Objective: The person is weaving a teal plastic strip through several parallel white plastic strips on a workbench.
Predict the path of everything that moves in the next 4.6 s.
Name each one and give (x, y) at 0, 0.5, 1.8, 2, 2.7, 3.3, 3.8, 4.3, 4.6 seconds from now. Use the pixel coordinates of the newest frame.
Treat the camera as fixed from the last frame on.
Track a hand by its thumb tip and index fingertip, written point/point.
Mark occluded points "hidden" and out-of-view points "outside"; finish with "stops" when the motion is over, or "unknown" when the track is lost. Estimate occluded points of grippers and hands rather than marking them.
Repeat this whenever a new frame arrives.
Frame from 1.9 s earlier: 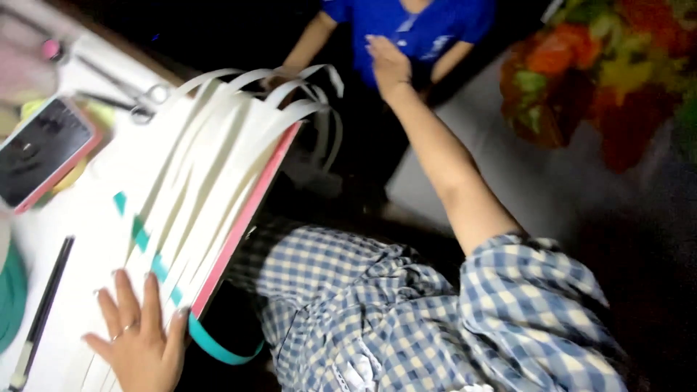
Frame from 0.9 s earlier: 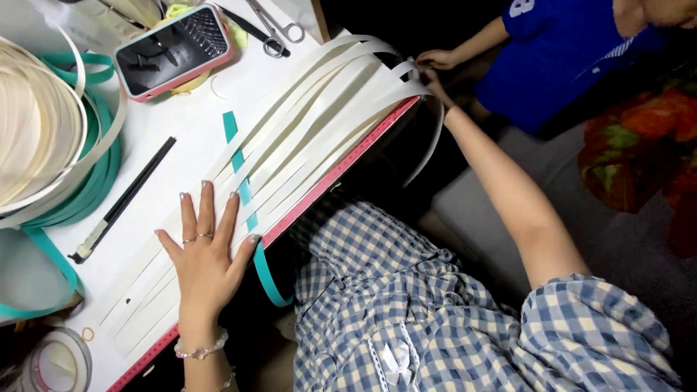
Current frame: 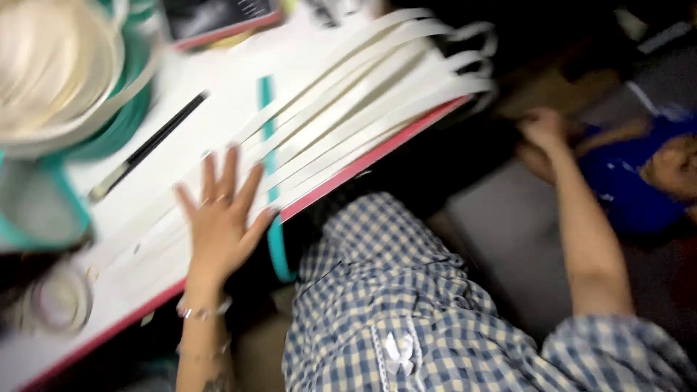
teal plastic strip: (273, 201) (262, 223) (255, 227) (253, 227) (255, 225) (256, 223) (268, 218) stops
black utility knife: (149, 145) (149, 145) (149, 145) (149, 145) (104, 156) (112, 141) outside stops
left hand: (275, 209)/(262, 162) (268, 205)/(244, 158) (253, 199)/(224, 161) (224, 197)/(209, 165) (165, 155)/(148, 130) (133, 159)/(122, 150) (255, 231)/(248, 214) (267, 232)/(247, 207) (275, 238)/(253, 215)
right hand: (524, 123)/(522, 115) (285, 259)/(274, 241) (285, 225)/(282, 240) (283, 226)/(279, 241) (288, 230)/(282, 243) (287, 226)/(282, 240) (296, 221)/(292, 230) (291, 223)/(289, 233) (291, 223)/(288, 235)

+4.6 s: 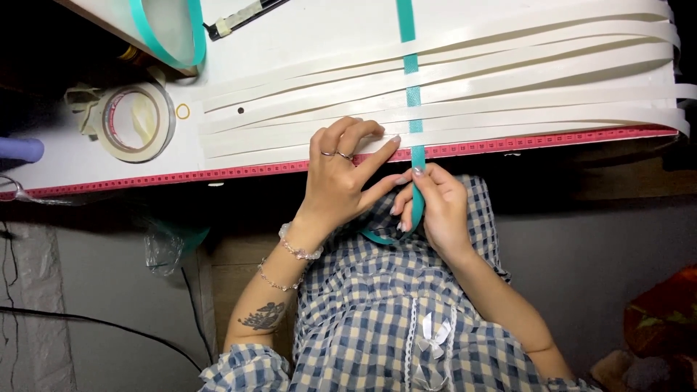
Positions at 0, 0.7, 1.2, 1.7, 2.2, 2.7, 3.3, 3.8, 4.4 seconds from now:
teal plastic strip: (418, 156) (418, 155) (418, 155) (417, 156) (418, 153) (410, 153) (411, 154) (408, 148) (402, 148)
left hand: (404, 177)/(395, 143) (412, 174)/(397, 129) (418, 166)/(400, 103) (423, 146)/(400, 81) (418, 135)/(400, 78) (412, 124)/(389, 52) (407, 124)/(406, 63) (406, 124)/(407, 63) (411, 133)/(407, 64)
right hand: (416, 169)/(401, 179) (416, 170)/(403, 178) (416, 172)/(403, 178) (415, 170)/(400, 179) (417, 165)/(402, 178) (413, 151)/(391, 178) (405, 249)/(390, 244) (412, 214)/(401, 221) (398, 232)/(386, 241)

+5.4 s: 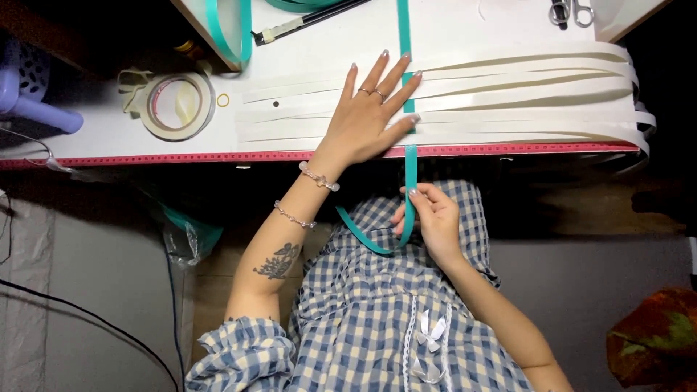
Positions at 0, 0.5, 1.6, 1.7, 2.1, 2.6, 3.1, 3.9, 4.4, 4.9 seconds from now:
left hand: (417, 119)/(422, 72) (404, 104)/(411, 63) (410, 111)/(400, 66) (411, 111)/(400, 66) (412, 113)/(399, 75) (411, 114)/(400, 74) (411, 115)/(401, 74) (405, 114)/(380, 66) (263, 107)/(260, 91) (236, 92)/(238, 82)
right hand: (412, 192)/(399, 191) (443, 173)/(450, 162) (419, 111)/(426, 69) (418, 111)/(426, 71) (418, 112)/(426, 79) (420, 110)/(421, 78) (420, 109)/(428, 68) (419, 112)/(421, 74) (420, 110)/(422, 72) (402, 100)/(396, 83)

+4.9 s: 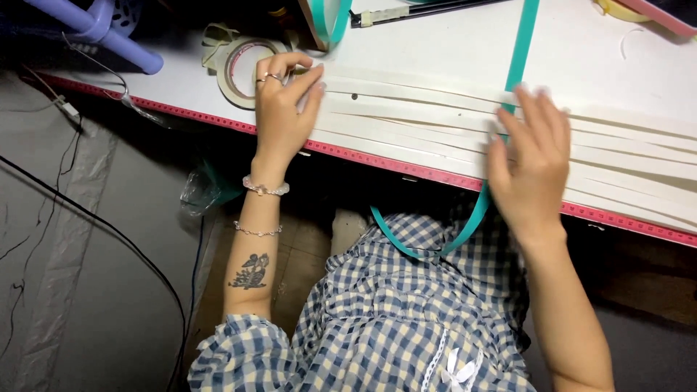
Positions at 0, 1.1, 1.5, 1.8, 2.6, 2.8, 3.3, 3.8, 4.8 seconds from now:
white plastic strip: (506, 96) (505, 101) (507, 95) (515, 97) (522, 95) (528, 98) stops
white plastic strip: (504, 131) (504, 131) (504, 131) (504, 131) (504, 131) (504, 131) (503, 126) (502, 122) (525, 127)
left hand: (318, 80)/(324, 70) (301, 85)/(307, 71) (299, 84)/(306, 69) (298, 86)/(308, 71) (310, 98)/(319, 81) (304, 97)/(322, 80) (269, 90)/(289, 65) (274, 89)/(296, 66) (314, 110)/(329, 88)
right hand: (497, 133)/(496, 114) (379, 91)/(378, 88) (377, 90)/(364, 77) (368, 92)/(359, 79) (364, 87)/(357, 79) (361, 91)/(356, 75) (359, 108)/(360, 97) (341, 97)/(334, 92) (345, 130)/(341, 84)

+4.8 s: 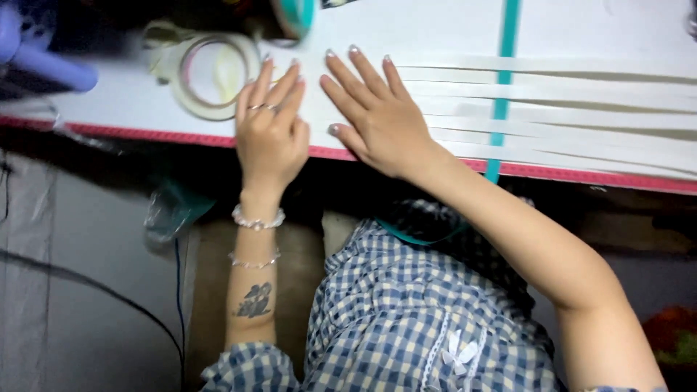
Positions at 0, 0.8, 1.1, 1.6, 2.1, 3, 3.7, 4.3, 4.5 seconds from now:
left hand: (292, 110)/(305, 83) (469, 136)/(497, 84) (492, 116)/(493, 63) (490, 114)/(491, 62) (492, 117)/(491, 66) (495, 126)/(496, 69) (496, 126)/(489, 67) (449, 127)/(454, 80) (278, 166)/(285, 144)
right hand: (331, 128)/(319, 76) (523, 104)/(543, 46) (514, 111)/(533, 59) (552, 113)/(565, 63) (546, 116)/(547, 80) (568, 120)/(580, 70) outside outside outside/(562, 348)

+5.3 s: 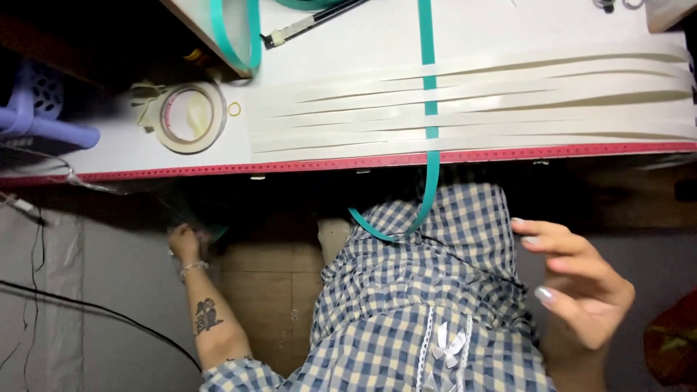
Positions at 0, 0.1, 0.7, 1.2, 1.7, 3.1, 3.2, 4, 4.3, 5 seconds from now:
teal plastic strip: hidden hidden (197, 217) (157, 258) (258, 240) (467, 309) (465, 290) (479, 228) (480, 239) (481, 219)
clear plastic bag of teal strips: (202, 226) (206, 225) (211, 232) (196, 258) (142, 234) stops
left hand: (187, 231)/(189, 223) (205, 224)/(199, 222) (186, 219)/(193, 223) (149, 250)/(142, 258) (223, 374)/(222, 354) (459, 311)/(421, 293) (458, 297)/(416, 266) (419, 140)/(430, 127) (422, 142)/(434, 133) (424, 148)/(434, 141)
right hand: (542, 295)/(551, 264) (530, 285)/(535, 257) (532, 280)/(535, 257) (541, 288)/(544, 270) (509, 349)/(497, 325) (448, 321)/(444, 314) (457, 299)/(447, 276) (474, 208)/(468, 205) (469, 208)/(462, 203) (475, 180)/(475, 167)

